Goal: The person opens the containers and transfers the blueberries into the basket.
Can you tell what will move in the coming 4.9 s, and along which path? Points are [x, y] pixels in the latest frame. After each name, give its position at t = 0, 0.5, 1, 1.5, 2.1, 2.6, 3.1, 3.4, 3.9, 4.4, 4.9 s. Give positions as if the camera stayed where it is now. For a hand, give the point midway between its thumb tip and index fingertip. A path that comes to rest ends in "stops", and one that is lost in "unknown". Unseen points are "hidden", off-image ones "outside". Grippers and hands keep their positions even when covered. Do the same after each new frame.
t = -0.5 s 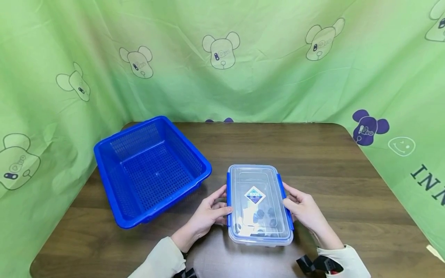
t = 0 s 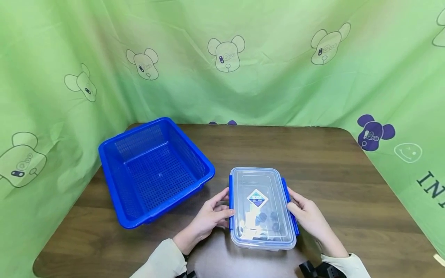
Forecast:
right hand: [298, 194] [301, 198] [298, 201] [296, 201] [295, 200] [295, 200] [299, 201] [300, 202] [296, 201] stops

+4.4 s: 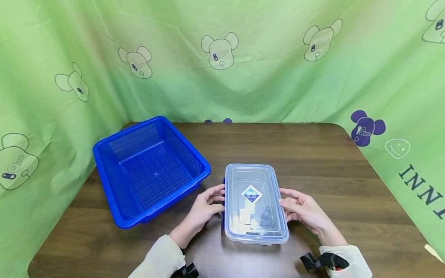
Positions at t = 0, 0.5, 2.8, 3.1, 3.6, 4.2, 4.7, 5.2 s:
clear plastic lid with diamond label: [254, 202] [255, 201] [336, 198] [333, 204] [328, 210] stops
left hand: [238, 197] [238, 196] [320, 191] [322, 200] [319, 197] [313, 181] [271, 167] [251, 171]

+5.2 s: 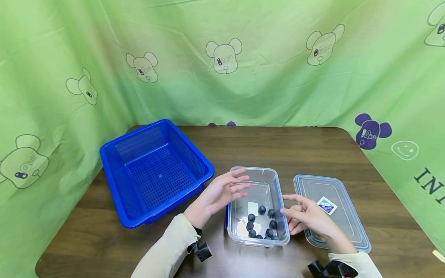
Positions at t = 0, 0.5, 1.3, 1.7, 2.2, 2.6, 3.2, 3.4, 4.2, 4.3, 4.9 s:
blueberry: [250, 225] [250, 225] [250, 225] [250, 225] [253, 229] [266, 217] [250, 187] [244, 182] [208, 152] [202, 150] [172, 139]
left hand: [254, 173] [265, 181] [269, 209] [266, 222] [268, 230] [277, 216] [262, 184] [256, 180] [219, 151] [213, 148] [182, 137]

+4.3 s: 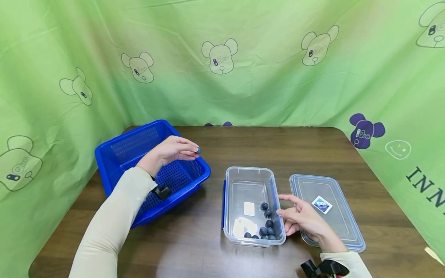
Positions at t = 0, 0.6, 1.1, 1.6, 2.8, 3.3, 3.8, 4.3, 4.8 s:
blueberry: [198, 151] [168, 140] [164, 158] [172, 166] stops
left hand: [209, 148] [178, 138] [176, 157] [185, 165] [199, 138] [231, 152] [261, 193] [261, 227] [262, 238]

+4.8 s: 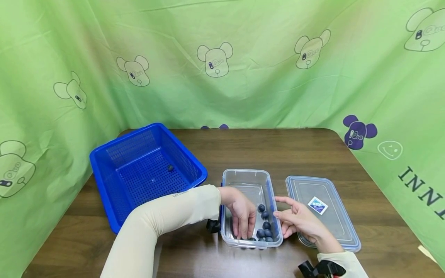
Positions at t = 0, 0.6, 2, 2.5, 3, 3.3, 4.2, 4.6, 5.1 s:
blueberry: [246, 237] [248, 236] [234, 187] [213, 172] [191, 162] [174, 158] [164, 168] [165, 169] [168, 171]
left hand: [258, 239] [260, 236] [247, 186] [226, 171] [204, 161] [186, 157] [177, 167] [179, 172] [179, 171]

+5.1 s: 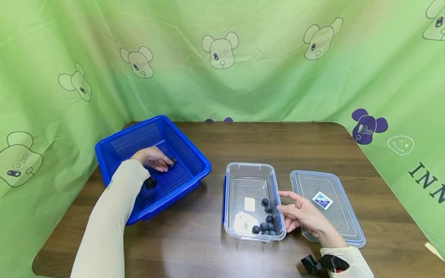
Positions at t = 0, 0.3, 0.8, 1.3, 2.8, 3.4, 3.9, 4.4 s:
blueberry: [255, 229] [255, 229] [255, 229] [255, 229] [255, 229] [258, 227] [261, 225] [258, 206]
left hand: [183, 164] [183, 156] [201, 143] [235, 160] [270, 227] [269, 234] [271, 225] [270, 207]

